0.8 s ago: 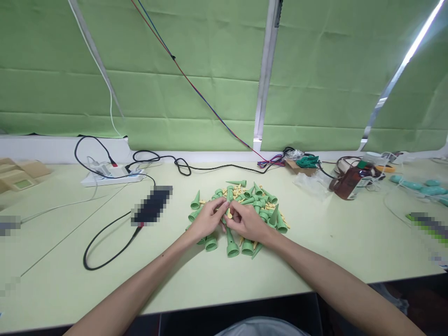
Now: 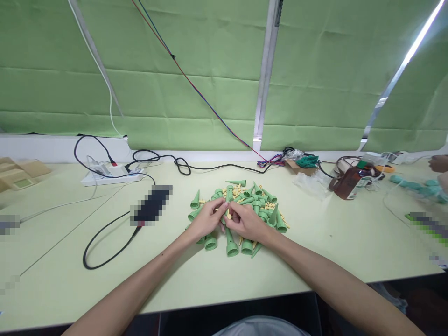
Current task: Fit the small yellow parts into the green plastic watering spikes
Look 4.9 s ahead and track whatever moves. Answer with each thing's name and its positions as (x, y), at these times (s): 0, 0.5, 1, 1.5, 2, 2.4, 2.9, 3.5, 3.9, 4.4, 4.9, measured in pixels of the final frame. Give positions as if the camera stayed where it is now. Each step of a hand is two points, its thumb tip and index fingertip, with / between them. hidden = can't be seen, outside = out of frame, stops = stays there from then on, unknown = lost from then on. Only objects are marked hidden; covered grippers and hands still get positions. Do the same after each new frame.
green plastic watering spike: (227, 207) (227, 210) (199, 190) (200, 198) (199, 196) hidden hidden hidden hidden hidden hidden
small yellow valve part: (228, 215) (233, 213) (204, 191) (204, 193) hidden hidden hidden hidden hidden hidden hidden
left hand: (231, 203)/(228, 214) (232, 206)/(228, 214) (200, 184)/(197, 187) (198, 190)/(199, 188) (206, 194)/(203, 189) (207, 192)/(205, 191) (206, 198)/(203, 203) (202, 211)/(200, 215) (204, 210)/(197, 216) (211, 195)/(207, 200) (213, 196)/(210, 199)
right hand: (227, 220)/(233, 220) (233, 200)/(233, 202) (235, 199)/(234, 198) (232, 204)/(230, 205) (230, 206)/(229, 208) (230, 206)/(229, 209) (230, 206)/(229, 211) (229, 207)/(229, 214) (229, 208)/(231, 217) (228, 209)/(233, 220) (226, 218)/(227, 226)

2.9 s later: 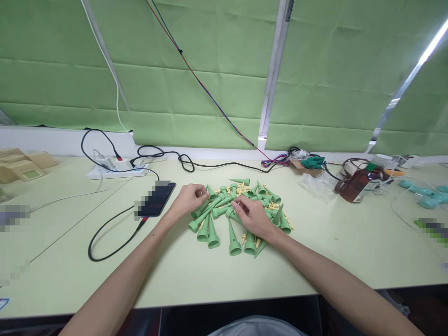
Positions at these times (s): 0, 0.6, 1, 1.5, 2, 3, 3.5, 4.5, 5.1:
green plastic watering spike: hidden hidden (208, 210) (204, 201) (208, 201) (211, 204) (211, 205) (212, 205) (225, 219)
left hand: (209, 195)/(206, 200) (205, 208)/(203, 212) (207, 207)/(200, 213) (214, 192)/(211, 197) (217, 194)/(213, 196) (221, 194)/(213, 200) (221, 195)/(215, 200) (221, 195)/(214, 201) (231, 210)/(225, 213)
right hand: (234, 204)/(232, 209) (233, 205)/(232, 212) (232, 206)/(234, 216) (232, 207)/(237, 218) (229, 216)/(230, 224) (239, 210)/(234, 207) (243, 209)/(234, 207) (240, 212)/(234, 210) (240, 202)/(235, 197)

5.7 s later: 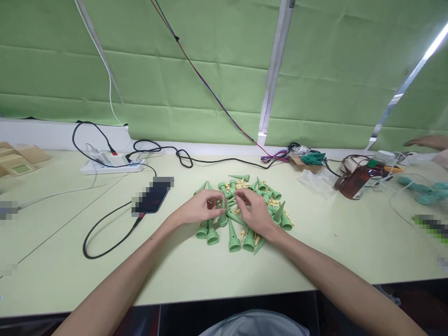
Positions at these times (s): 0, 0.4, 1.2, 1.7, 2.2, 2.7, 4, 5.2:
green plastic watering spike: (223, 217) (223, 217) (223, 217) (223, 217) (223, 217) (222, 214) (219, 207) (223, 208)
small yellow valve part: (236, 195) (235, 195) hidden hidden (238, 196) (238, 197) (231, 201) (229, 205)
left hand: (226, 211)/(225, 211) (218, 184)/(227, 195) (232, 200)/(233, 204) (233, 200)/(233, 203) (231, 210)/(224, 207) (229, 213)/(224, 215) (226, 187)/(222, 202) (231, 191)/(225, 204)
right hand: (238, 198)/(233, 197) (240, 197)/(234, 195) (236, 200)/(234, 194) (235, 200)/(235, 203) (240, 194)/(240, 200) (240, 194)/(240, 200) (236, 201)/(235, 209) (232, 207)/(232, 213)

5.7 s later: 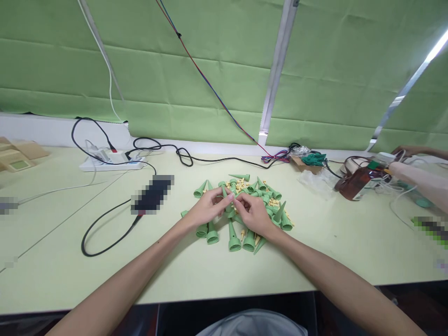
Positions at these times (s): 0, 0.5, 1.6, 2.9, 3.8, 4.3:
green plastic watering spike: (227, 199) (233, 192) (235, 205) (235, 193) (234, 198) (235, 197)
left hand: (235, 195)/(233, 201) (225, 182)/(220, 199) (236, 199)/(228, 211) (236, 203)/(227, 207) (232, 191)/(231, 213) (238, 204)/(232, 210)
right hand: (235, 201)/(238, 209) (241, 193)/(239, 199) (241, 194)/(240, 200) stops

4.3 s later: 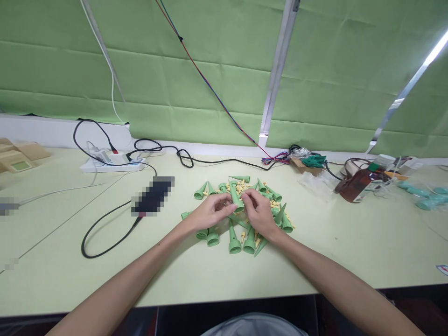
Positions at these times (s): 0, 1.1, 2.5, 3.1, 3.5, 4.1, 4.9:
left hand: (239, 206)/(233, 211) (236, 197)/(230, 212) (239, 209)/(227, 217) (236, 208)/(229, 213) (236, 205)/(234, 204) (233, 190)/(233, 214) (238, 203)/(231, 212)

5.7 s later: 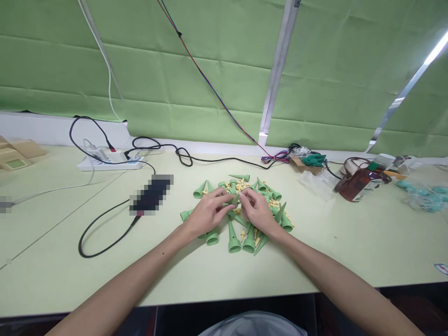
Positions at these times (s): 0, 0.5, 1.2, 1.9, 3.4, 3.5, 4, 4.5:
green plastic watering spike: (234, 195) (233, 193) (231, 203) (235, 206) stops
left hand: (233, 204)/(235, 205) (232, 199)/(234, 194) (234, 193)/(227, 208) (239, 207)/(223, 211) (237, 198)/(237, 206) (237, 199)/(235, 206) (241, 208)/(237, 210) (238, 209)/(231, 215)
right hand: (239, 194)/(241, 203) (241, 191)/(243, 205) (239, 196)/(239, 204) (240, 195)/(247, 210) (240, 196)/(244, 208) (239, 197)/(243, 209) (237, 197)/(244, 212) (238, 197)/(248, 212)

